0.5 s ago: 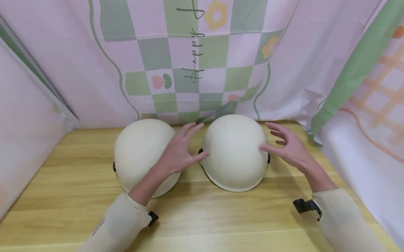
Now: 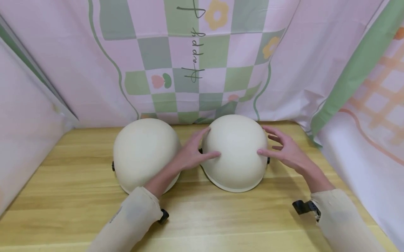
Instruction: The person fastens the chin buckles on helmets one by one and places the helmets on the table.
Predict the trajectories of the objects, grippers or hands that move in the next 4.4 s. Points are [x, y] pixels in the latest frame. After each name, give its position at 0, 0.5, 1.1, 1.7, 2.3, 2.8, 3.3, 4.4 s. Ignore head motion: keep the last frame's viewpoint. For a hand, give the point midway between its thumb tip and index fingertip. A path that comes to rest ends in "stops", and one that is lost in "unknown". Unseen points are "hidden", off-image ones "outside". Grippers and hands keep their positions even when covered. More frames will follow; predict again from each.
cream helmet with chin strap: [234, 153] [234, 153] [235, 153] [234, 149] [236, 147] [240, 145] [243, 142] [248, 142]
left hand: [223, 139] [224, 139] [221, 139] [221, 133] [220, 133] [225, 131] [227, 129] [235, 120]
right hand: [269, 138] [267, 138] [268, 138] [267, 139] [274, 140] [275, 137] [267, 130] [277, 127]

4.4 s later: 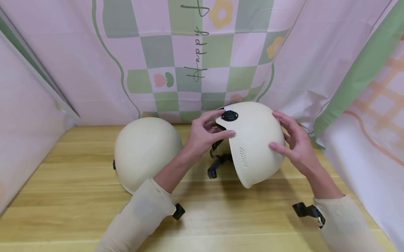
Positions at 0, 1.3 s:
right hand: [280, 128] [272, 127]

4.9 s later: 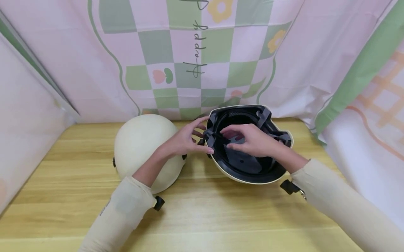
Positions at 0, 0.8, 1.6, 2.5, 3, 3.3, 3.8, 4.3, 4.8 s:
left hand: [219, 132] [219, 132] [219, 132] [215, 133] [215, 137] [215, 138] [215, 138] [214, 138] [207, 130]
right hand: [232, 140] [227, 137] [238, 143] [250, 134] [257, 126] [259, 125] [262, 122] [264, 125] [256, 131]

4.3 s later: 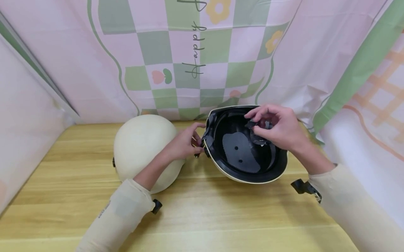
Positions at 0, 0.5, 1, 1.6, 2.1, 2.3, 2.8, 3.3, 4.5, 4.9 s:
left hand: [213, 138] [206, 130] [201, 124] [203, 122] [208, 113] [207, 114] [207, 109] [221, 112] [233, 129] [234, 131]
right hand: [262, 125] [255, 131] [257, 129] [253, 129] [252, 130] [252, 131] [251, 130] [251, 128] [252, 129] [251, 131]

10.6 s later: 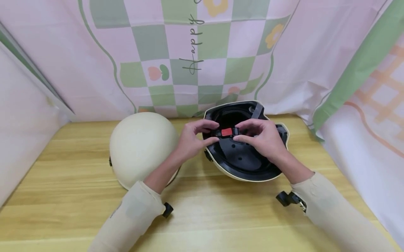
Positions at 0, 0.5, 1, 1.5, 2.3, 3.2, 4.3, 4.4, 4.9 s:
cream helmet with chin strap: [246, 141] [246, 141] [244, 143] [244, 144] [245, 143] [247, 145] [250, 152] stops
left hand: [227, 132] [221, 134] [218, 131] [216, 128] [217, 127] [214, 133] [214, 137] stops
right hand: [243, 132] [246, 134] [262, 126] [282, 120] [288, 124] [291, 128] stops

